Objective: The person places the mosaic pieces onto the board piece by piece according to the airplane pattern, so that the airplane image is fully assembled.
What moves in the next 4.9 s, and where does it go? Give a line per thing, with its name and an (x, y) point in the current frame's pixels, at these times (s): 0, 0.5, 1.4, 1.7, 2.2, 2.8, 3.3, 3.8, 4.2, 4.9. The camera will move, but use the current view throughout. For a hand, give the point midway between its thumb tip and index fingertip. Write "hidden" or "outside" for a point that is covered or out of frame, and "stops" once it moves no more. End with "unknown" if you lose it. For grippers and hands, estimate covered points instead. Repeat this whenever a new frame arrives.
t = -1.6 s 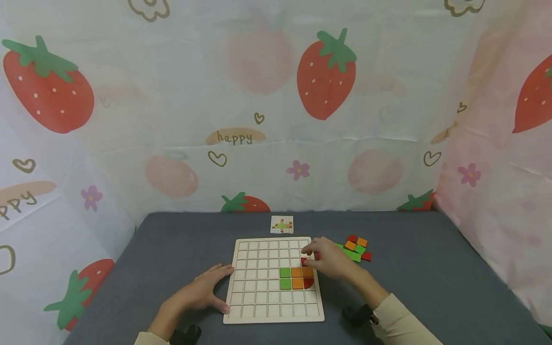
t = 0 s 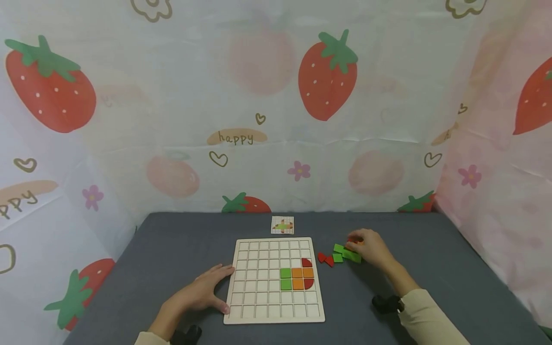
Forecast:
green square mosaic tile: hidden (358, 248) (359, 250) (359, 249) (359, 249) (355, 248) (345, 250) (335, 251) (324, 252) (301, 256)
right hand: (339, 237) (345, 239) (348, 244) (349, 245) (348, 245) (343, 244) (335, 245) (325, 245) (314, 247) (292, 251)

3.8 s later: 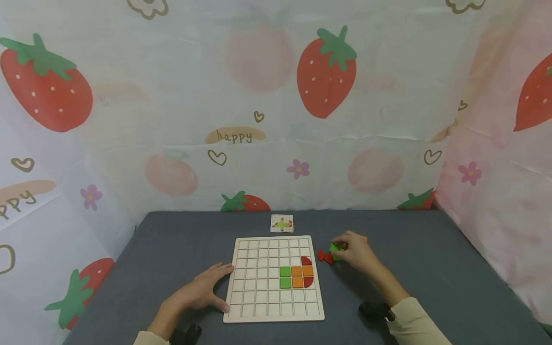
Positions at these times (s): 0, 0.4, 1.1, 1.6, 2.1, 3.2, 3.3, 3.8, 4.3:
green square mosaic tile: (335, 249) (323, 250) (300, 255) (286, 258) (278, 263) (273, 271) stops
right hand: (325, 243) (313, 245) (292, 250) (279, 253) (272, 258) (267, 267) stops

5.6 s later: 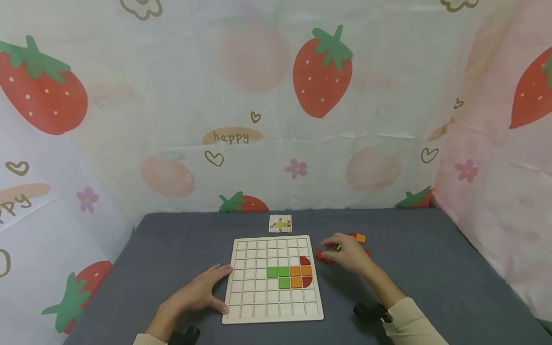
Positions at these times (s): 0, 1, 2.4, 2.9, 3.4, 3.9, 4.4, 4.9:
green square mosaic tile: (354, 257) (354, 257) (350, 254) (345, 256) (339, 256) (328, 257) (314, 259) (297, 263)
right hand: (315, 245) (337, 248) (340, 251) (334, 250) (329, 251) (318, 252) (305, 254) (289, 258)

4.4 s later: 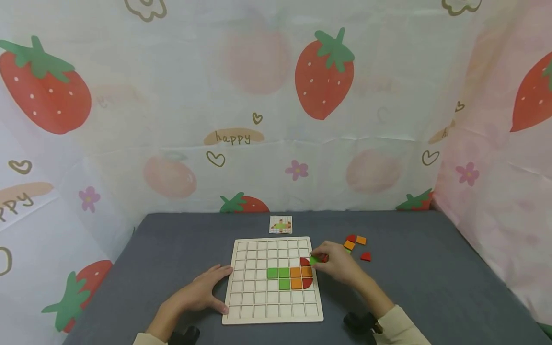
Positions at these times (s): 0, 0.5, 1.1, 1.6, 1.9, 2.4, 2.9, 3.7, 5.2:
green square mosaic tile: (315, 260) (298, 264) (279, 273) (273, 276) (272, 280) stops
right hand: (305, 255) (290, 259) (273, 267) (268, 273) (267, 276) (267, 278) (267, 278) (283, 260) (330, 246)

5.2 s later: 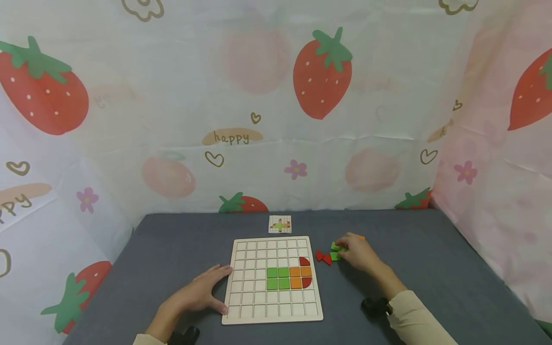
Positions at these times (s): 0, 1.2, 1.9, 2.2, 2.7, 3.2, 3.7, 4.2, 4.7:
green square mosaic tile: (342, 250) (344, 251) (341, 251) (336, 252) (327, 254) (304, 255) (285, 255) (268, 262) (263, 268)
right hand: (329, 245) (334, 248) (329, 249) (326, 250) (316, 250) (295, 250) (276, 252) (262, 259) (257, 264)

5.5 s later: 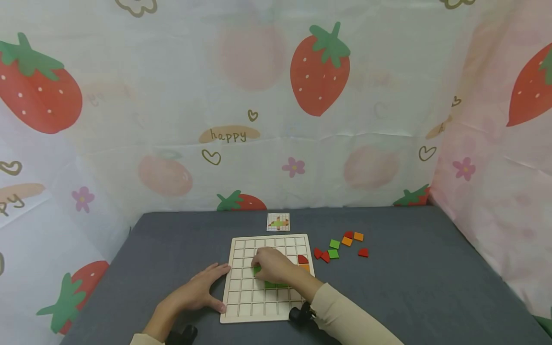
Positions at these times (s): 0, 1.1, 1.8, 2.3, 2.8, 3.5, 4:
right hand: (253, 266) (285, 245) (311, 243) (321, 247) stops

